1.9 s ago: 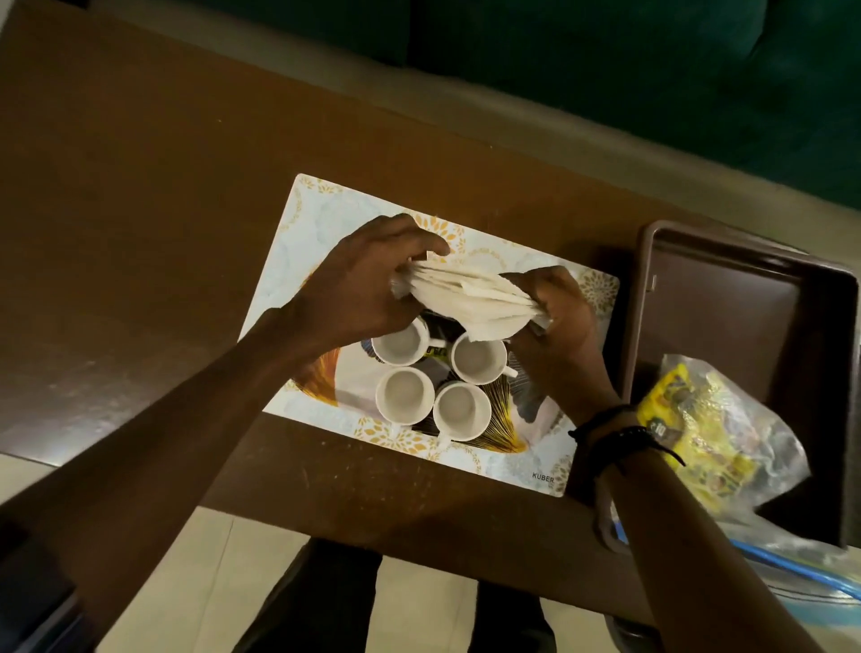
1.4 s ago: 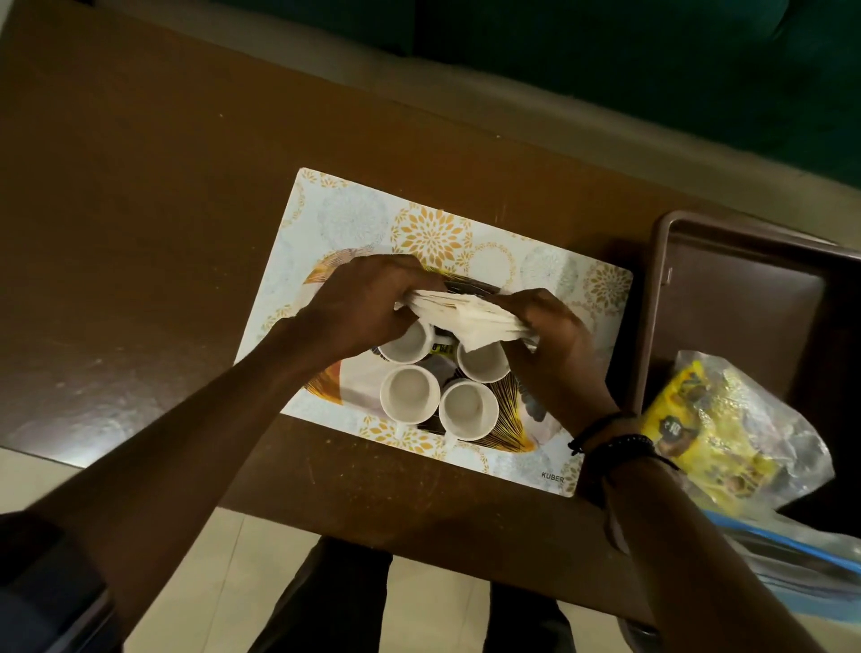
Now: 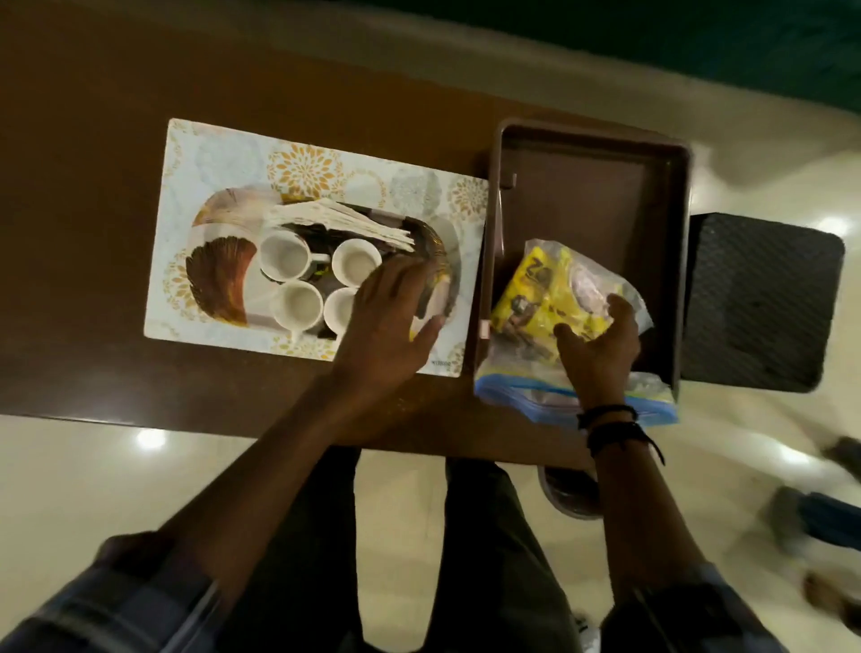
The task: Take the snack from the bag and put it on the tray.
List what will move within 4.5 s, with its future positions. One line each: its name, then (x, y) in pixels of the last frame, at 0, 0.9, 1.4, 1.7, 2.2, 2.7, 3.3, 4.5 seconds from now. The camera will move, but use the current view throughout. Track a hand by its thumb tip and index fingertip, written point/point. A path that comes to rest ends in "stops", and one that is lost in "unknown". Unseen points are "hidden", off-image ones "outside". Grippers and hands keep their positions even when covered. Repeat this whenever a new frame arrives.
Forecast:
clear zip bag with blue seal: (572, 337) (636, 352) (654, 331) (642, 324) (623, 313) (515, 268) (549, 290) (568, 217)
yellow Zoff snack packet: hidden hidden hidden hidden (559, 345) (667, 296) (655, 290) (306, 287)
yellow Zoff snack packet: hidden hidden hidden hidden (768, 274) (850, 258) (807, 262) (299, 261)
left hand: (439, 318)/(431, 265) (569, 311)/(560, 340) outside/(693, 395) unknown
right hand: (558, 321)/(606, 299) (818, 268)/(848, 220) (600, 357)/(604, 301) unknown

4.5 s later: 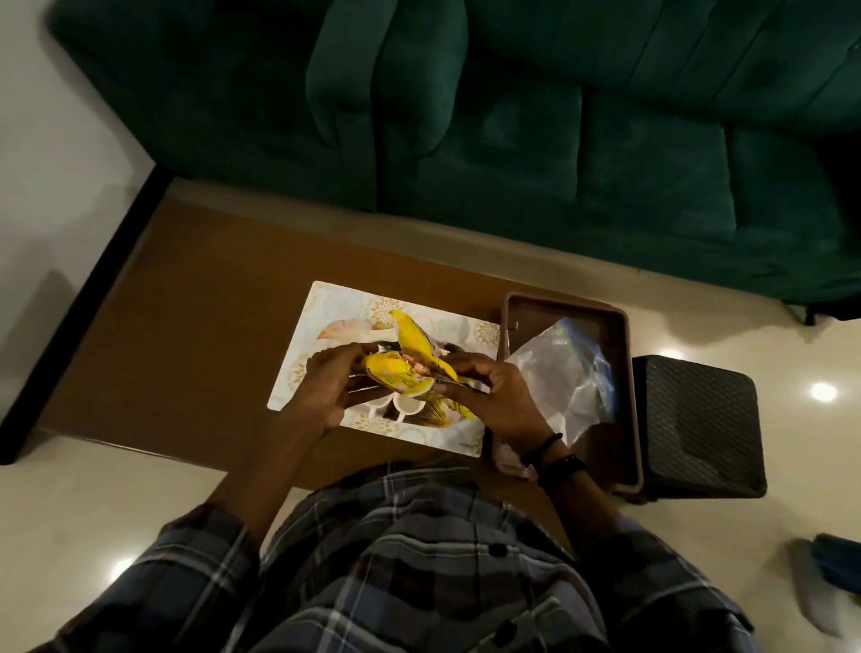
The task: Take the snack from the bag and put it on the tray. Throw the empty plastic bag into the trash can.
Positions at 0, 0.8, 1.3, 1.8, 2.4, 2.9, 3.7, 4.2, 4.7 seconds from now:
clear zip bag with blue seal: (560, 380) (560, 380) (560, 380) (560, 380) (490, 309) (420, 322) (490, 332) (484, 360) (502, 370)
yellow Zoff snack packet: (397, 373) (323, 364) (324, 369) (322, 368) (324, 382) stops
yellow Zoff snack packet: (424, 346) (470, 403) (462, 394) (468, 399) stops
left hand: (365, 353)/(379, 355) (313, 359)/(312, 351) (297, 371)/(298, 358) (324, 374)/(318, 351) (389, 306)/(410, 328) (365, 273)/(405, 283) (426, 328)/(387, 277) (430, 354)/(419, 333) (479, 328)/(480, 317)
right hand: (439, 388)/(439, 367) (493, 392)/(487, 400) (478, 389)/(473, 395) (519, 360)/(540, 389) (505, 339)/(508, 345) (506, 335)/(516, 315) (558, 329)/(593, 281) (536, 364)/(554, 349) (538, 359)/(532, 327)

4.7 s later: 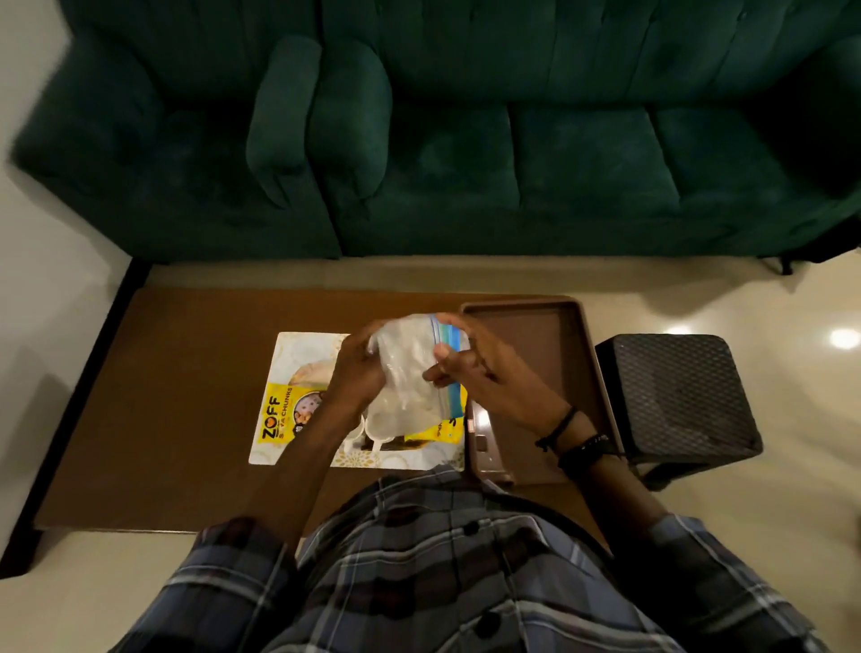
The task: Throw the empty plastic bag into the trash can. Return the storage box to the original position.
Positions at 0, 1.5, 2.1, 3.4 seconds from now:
clear zip bag with blue seal: (416, 374) (639, 553) (655, 514) (655, 514)
brown plastic storage box: (531, 390) (531, 390) (529, 381) (684, 385)
left hand: (393, 341)/(396, 331) (548, 474)/(546, 463) (495, 453)/(464, 426) (613, 443)/(606, 410)
right hand: (433, 357)/(433, 329) (653, 570)/(652, 585) (627, 440)/(621, 442) (749, 482)/(759, 474)

